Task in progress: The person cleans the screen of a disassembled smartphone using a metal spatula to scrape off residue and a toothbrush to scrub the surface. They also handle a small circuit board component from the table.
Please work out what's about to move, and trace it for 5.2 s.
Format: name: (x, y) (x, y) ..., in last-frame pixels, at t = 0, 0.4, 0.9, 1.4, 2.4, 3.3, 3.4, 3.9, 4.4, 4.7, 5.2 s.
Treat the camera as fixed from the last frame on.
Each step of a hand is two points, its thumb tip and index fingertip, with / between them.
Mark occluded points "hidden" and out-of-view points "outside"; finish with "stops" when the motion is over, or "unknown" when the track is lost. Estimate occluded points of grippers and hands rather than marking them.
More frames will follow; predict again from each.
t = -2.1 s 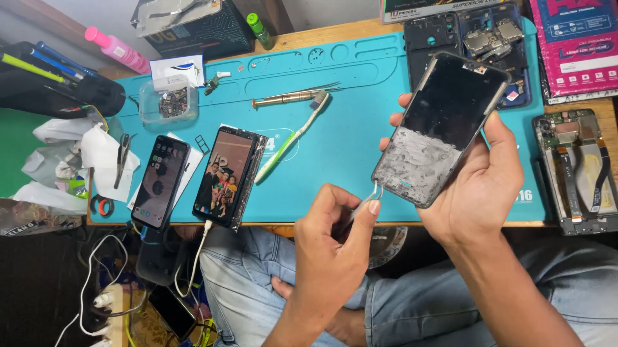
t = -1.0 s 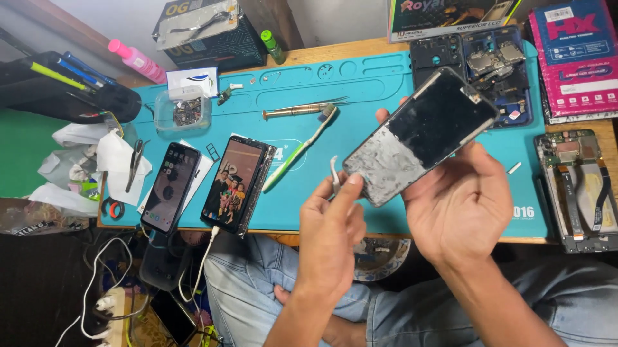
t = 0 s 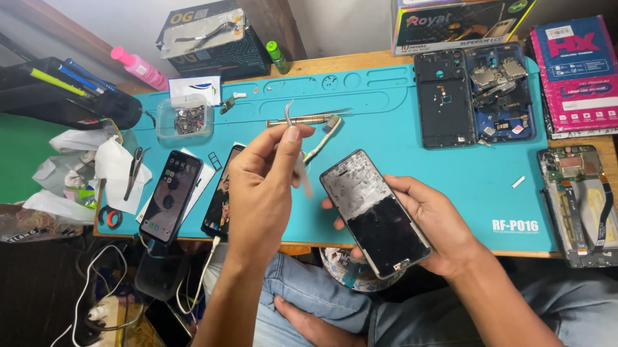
disassembled smartphone with black and gray face: (376, 213) (378, 220) (379, 220) (380, 224) (377, 226) (374, 228) (375, 229) (377, 226) stops
curved silver metal tweezers: (298, 152) (329, 159) (342, 173) (329, 169) (343, 182) (319, 167) (317, 167) (320, 181) (311, 174) (328, 187) (327, 186)
left hand: (294, 131)/(316, 135) (321, 143)/(308, 163) (339, 157)/(324, 176) (319, 154)/(312, 169) (337, 167)/(328, 178) (309, 153)/(303, 169) (307, 155)/(303, 168) (313, 169)/(307, 181) (300, 161)/(292, 180) (321, 173)/(315, 185) (320, 173)/(315, 186)
right hand: (383, 179)/(334, 186) (382, 181)/(343, 203) (381, 182)/(344, 190) (379, 183)/(339, 205) (378, 185)/(337, 192) (374, 189)/(337, 199) (374, 191)/(338, 203) (377, 186)/(340, 203) (381, 186)/(339, 194) (380, 185)/(340, 203) (383, 183)/(342, 202)

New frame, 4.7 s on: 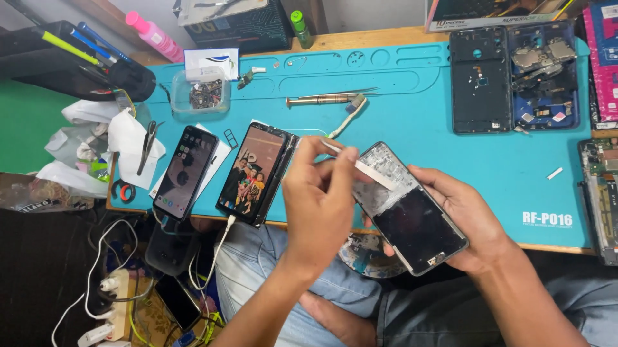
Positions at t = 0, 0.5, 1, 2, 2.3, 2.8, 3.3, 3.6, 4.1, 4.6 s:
disassembled smartphone with black and gray face: (405, 208) (407, 207) (412, 205) (408, 204) (411, 207) (412, 180) (418, 158) (419, 161) (436, 151) (436, 152)
curved silver metal tweezers: (358, 165) (358, 164) (337, 154) (342, 182) (337, 168) (362, 174) (373, 178) (371, 192) hidden hidden
left hand: (353, 150)/(344, 162) (351, 150)/(344, 163) (327, 140)/(315, 158) (335, 166)/(329, 178) (332, 155)/(323, 171) (354, 174)/(353, 170) (367, 173)/(365, 171) (361, 179)/(357, 190) (265, 162)/(232, 144) (275, 174)/(241, 148)
right hand: (409, 168)/(364, 184) (412, 165)/(367, 183) (418, 164)/(365, 173) (416, 167)/(373, 182) (414, 167)/(364, 175) (459, 152)/(395, 136) (521, 156)/(441, 109) (512, 136)/(432, 116) (541, 126)/(450, 103) (538, 125)/(451, 99)

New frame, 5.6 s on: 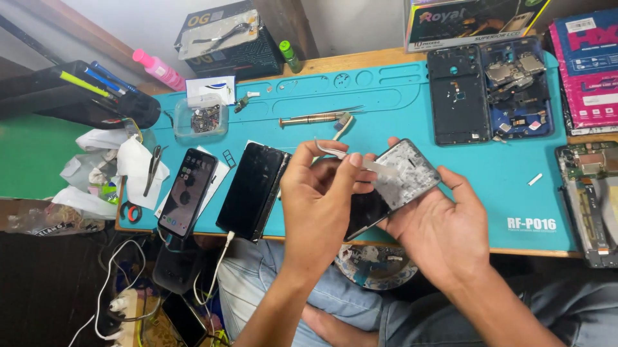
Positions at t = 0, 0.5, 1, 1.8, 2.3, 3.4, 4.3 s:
disassembled smartphone with black and gray face: (380, 190) (370, 203) (367, 206) (371, 212) (373, 239) (321, 278) (341, 214)
curved silver metal tweezers: (359, 162) (348, 145) (377, 166) (355, 159) (364, 205) hidden (302, 183)
left hand: (356, 155)/(347, 154) (346, 135)/(339, 143) (375, 155)/(365, 160) (356, 152)/(347, 155) (362, 195)/(358, 192) (224, 183)/(196, 176) (304, 176)/(289, 171)
right hand: (440, 167)/(390, 141) (420, 175)/(364, 156) (416, 177)/(369, 175) (419, 185)/(366, 167) (420, 211)/(375, 200) (369, 267)/(313, 227) (395, 179)/(341, 159)

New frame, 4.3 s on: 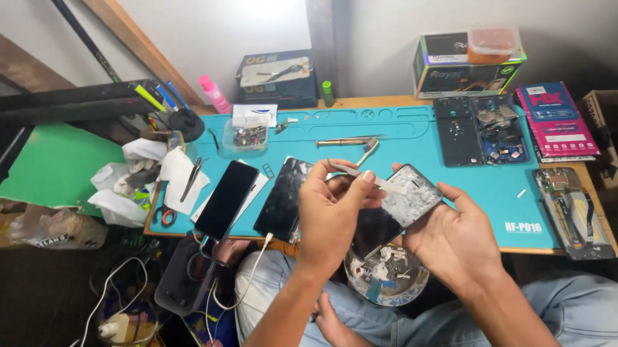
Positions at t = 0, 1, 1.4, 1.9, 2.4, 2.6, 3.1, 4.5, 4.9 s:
disassembled smartphone with black and gray face: (389, 211) (429, 201) (431, 207) (459, 178) (456, 223) (462, 205) (496, 184) (509, 225) (478, 206)
curved silver metal tweezers: (367, 179) (418, 170) (430, 182) (412, 197) (420, 179) (369, 167) (370, 176) stops
left hand: (370, 173)/(356, 170) (420, 167)/(406, 168) (431, 178)/(419, 176) (409, 189)/(417, 198) (429, 178)/(430, 193) (376, 162)/(378, 168) (368, 176)/(358, 167) (437, 298)/(434, 308) (340, 174)/(340, 181)
right hand: (436, 182)/(391, 167) (466, 181)/(427, 161) (469, 185)/(426, 168) (512, 184)/(488, 153) (461, 182)/(412, 202) (485, 168)/(435, 173) (536, 158)/(483, 151) (566, 204)/(506, 181) (534, 182)/(471, 165)

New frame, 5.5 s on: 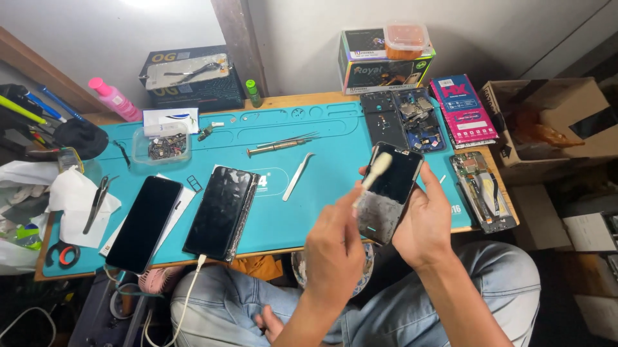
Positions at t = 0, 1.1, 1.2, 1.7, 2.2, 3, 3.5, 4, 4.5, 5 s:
disassembled smartphone with black and gray face: (387, 194) (405, 177) (406, 181) (407, 195) (406, 207) (407, 195) (382, 197) (379, 203) (378, 209) (413, 184)
green and white toothbrush: (358, 195) (356, 247) (354, 254) (352, 260) (341, 245) (359, 223) (375, 225) (368, 217) (353, 194) (349, 240)
left hand: (352, 215)/(359, 186) (341, 272)/(354, 243) (341, 278)/(351, 249) (338, 282)/(350, 256) (328, 269)/(338, 243) (341, 251)/(356, 220) (363, 247)/(374, 222) (357, 243)/(366, 220) (339, 219)/(352, 193) (336, 261)/(347, 236)
right hand: (422, 162)/(376, 153) (453, 161)/(400, 141) (454, 168)/(402, 145) (457, 181)/(404, 155) (453, 186)/(402, 171) (452, 174)/(404, 154) (421, 172)/(371, 168) (415, 172)/(368, 170) (410, 173)/(369, 172) (463, 172)/(409, 153)

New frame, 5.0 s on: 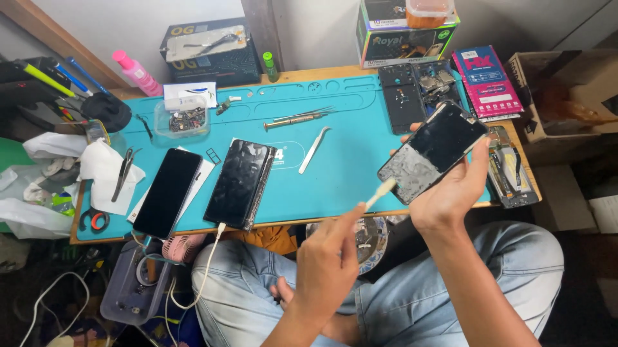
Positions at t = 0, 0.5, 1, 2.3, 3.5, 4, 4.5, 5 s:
disassembled smartphone with black and gray face: (432, 152) (439, 163) (427, 158) (380, 182) (416, 146) (376, 173) (399, 139) (398, 138)
green and white toothbrush: (364, 208) (355, 207) (361, 204) (361, 168) (363, 214) (353, 148) (367, 159) (338, 186)
left hand: (350, 228)/(362, 204) (343, 229)/(354, 204) (346, 228)/(360, 203) (347, 194)/(361, 166) (351, 239)/(359, 210) (347, 176)/(351, 146) (364, 181)/(368, 154) (330, 214)/(336, 185)
right hand: (485, 138)/(430, 121) (489, 146)/(438, 132) (473, 147)/(423, 127) (412, 144)/(366, 151) (466, 121)/(413, 106) (414, 139)/(379, 134) (444, 106)/(393, 102) (443, 110)/(395, 96)

